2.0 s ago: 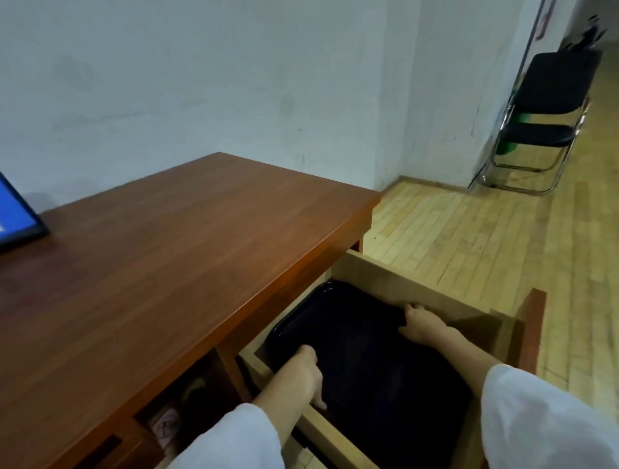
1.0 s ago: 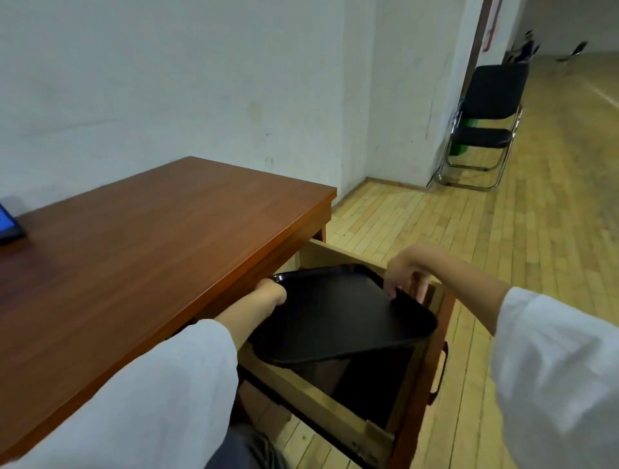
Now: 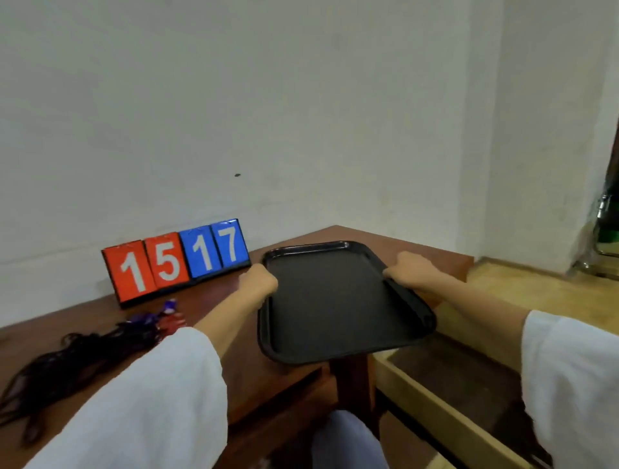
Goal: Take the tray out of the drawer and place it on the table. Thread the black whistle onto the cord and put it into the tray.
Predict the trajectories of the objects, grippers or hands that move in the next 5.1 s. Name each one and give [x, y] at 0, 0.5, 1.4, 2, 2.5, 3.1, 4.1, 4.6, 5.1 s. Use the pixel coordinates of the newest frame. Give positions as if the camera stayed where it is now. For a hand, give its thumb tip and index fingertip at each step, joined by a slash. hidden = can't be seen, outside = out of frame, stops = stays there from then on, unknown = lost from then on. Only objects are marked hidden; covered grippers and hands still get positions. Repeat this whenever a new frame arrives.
black plastic tray: [337, 302] [259, 301] [253, 300] stops
black whistle with grey tip and cord: hidden hidden [172, 335] [189, 270] [219, 258] [235, 243] [200, 261] [202, 254] [191, 268]
left hand: [265, 285]/[262, 281] [199, 307]/[198, 309] [166, 313]/[168, 319] [171, 286]/[184, 293] [143, 297]/[151, 296] [122, 295]/[129, 298] [175, 288]/[185, 296] [182, 286]/[190, 295] [162, 288]/[166, 294]
right hand: [387, 274]/[399, 280] [290, 270]/[295, 269] [170, 340]/[181, 330] [177, 273]/[177, 274] [212, 254]/[212, 265] [231, 239]/[229, 248] [198, 267]/[192, 270] [202, 262]/[198, 260] [192, 281]/[192, 271]

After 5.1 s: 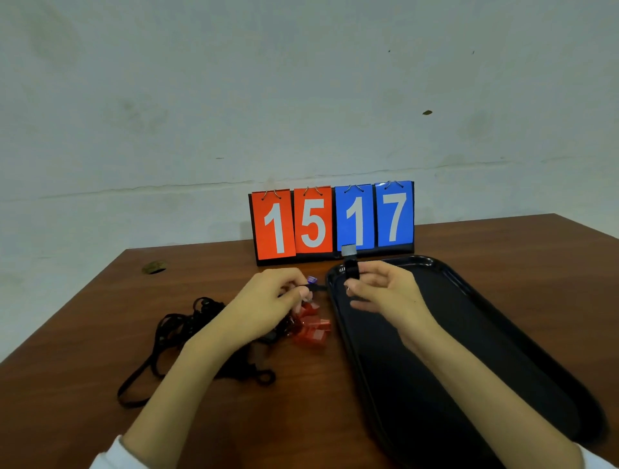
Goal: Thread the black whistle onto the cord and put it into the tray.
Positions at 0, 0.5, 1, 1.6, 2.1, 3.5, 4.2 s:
black whistle with grey tip and cord: [350, 262] [421, 237] [352, 241] [330, 297] [329, 263] [330, 296] [339, 262]
left hand: [308, 285]/[311, 294] [242, 286]/[246, 276] [344, 260]/[368, 270] [326, 278]/[325, 281] [331, 275]/[324, 300] [346, 301]/[323, 306] [336, 274]/[329, 303]
right hand: [348, 282]/[349, 263] [415, 251]/[406, 249] [356, 259]/[355, 250] [347, 300]/[338, 287] [341, 283]/[336, 278] [342, 304]/[340, 298] [351, 279]/[348, 274]

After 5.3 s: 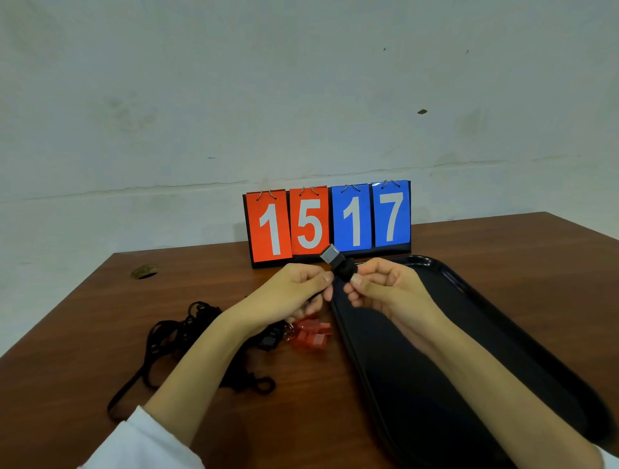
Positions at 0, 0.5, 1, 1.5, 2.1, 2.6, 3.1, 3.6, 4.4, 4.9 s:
black whistle with grey tip and cord: [339, 262] [335, 299] [315, 306] [347, 261] [348, 260] [348, 264] [347, 268] [336, 280] stops
left hand: [334, 272]/[331, 298] [336, 289]/[319, 308] [327, 279]/[320, 297] [334, 271]/[334, 266] [340, 262]/[343, 253] [343, 271]/[344, 255] [334, 290]/[339, 273] [323, 280]/[333, 278] [339, 281]/[341, 278] [338, 276]/[334, 257]
right hand: [351, 281]/[347, 275] [346, 301]/[343, 295] [332, 312]/[331, 307] [352, 280]/[350, 276] [348, 279]/[339, 274] [348, 283]/[337, 279] [348, 287]/[338, 282] [335, 300]/[327, 296] stops

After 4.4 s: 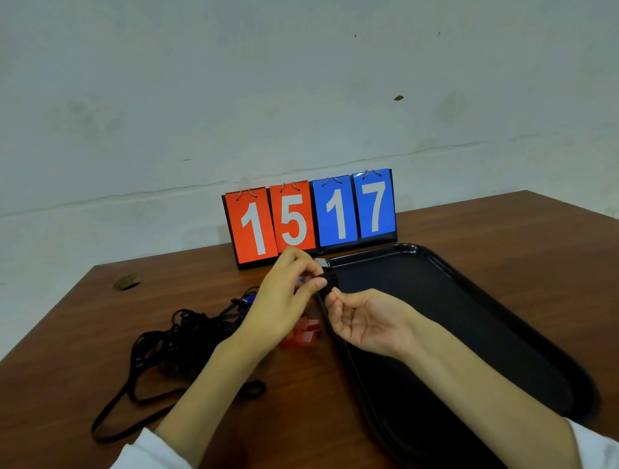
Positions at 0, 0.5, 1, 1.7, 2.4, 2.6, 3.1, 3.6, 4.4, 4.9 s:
black whistle with grey tip and cord: [327, 277] [323, 276] [341, 276] [354, 272] [353, 278] stops
black whistle with cord: hidden hidden hidden [289, 302] [289, 302] [283, 308] [282, 307] [301, 293] [279, 215] [327, 196]
left hand: [324, 277]/[325, 275] [322, 273]/[317, 254] [332, 261]/[331, 255] [283, 259]/[286, 263] [287, 302]/[288, 301] [283, 308]/[281, 305] [272, 315]/[276, 312] [315, 271]/[314, 252] [268, 304]/[274, 263] [269, 298]/[272, 298]
right hand: [327, 295]/[320, 293] [324, 295]/[316, 293] [338, 285]/[338, 272] [346, 272]/[358, 282] [299, 301]/[298, 291] [287, 321]/[282, 305] [295, 321]/[285, 301] [294, 296]/[297, 289] [269, 218]/[275, 211] [317, 192]/[324, 189]

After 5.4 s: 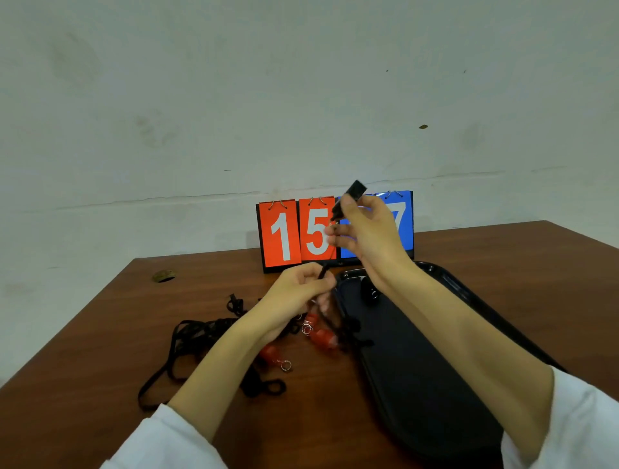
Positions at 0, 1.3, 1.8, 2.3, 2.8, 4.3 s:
black whistle with cord: [349, 199] [358, 224] [376, 282] [341, 312] [365, 273] [361, 285]
left hand: [336, 278]/[337, 284] [338, 233]/[370, 248] [352, 301]/[349, 304] [349, 280]/[352, 285] [362, 284]/[355, 306] [364, 296]/[352, 312]
right hand: [344, 195]/[343, 198] [358, 216]/[353, 224] [377, 289]/[361, 283] [358, 316]/[343, 297] [380, 283]/[379, 270] [375, 296]/[368, 281]

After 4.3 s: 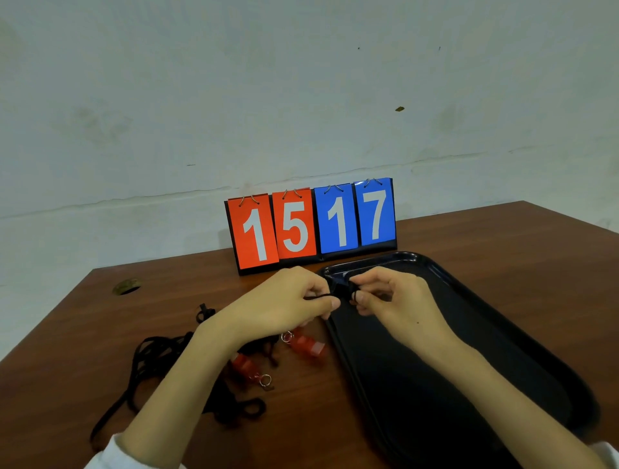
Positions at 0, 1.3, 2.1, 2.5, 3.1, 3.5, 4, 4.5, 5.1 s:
black whistle with cord: [339, 285] [345, 275] [324, 309] [341, 272] [354, 258] [346, 267] [345, 278] [322, 321] [349, 267]
left hand: [343, 297]/[331, 316] [344, 291]/[340, 311] [330, 281]/[320, 301] [336, 284]/[337, 307] [311, 288]/[326, 247] [337, 268]/[346, 258] [337, 289]/[333, 294] [341, 309]/[333, 304] [332, 271]/[339, 270]
right hand: [356, 295]/[348, 279] [364, 286]/[356, 266] [345, 313]/[328, 294] [359, 293]/[340, 262] [363, 279]/[356, 255] [356, 286]/[348, 259] [361, 288]/[352, 265] [339, 321]/[327, 269] [362, 286]/[345, 259]

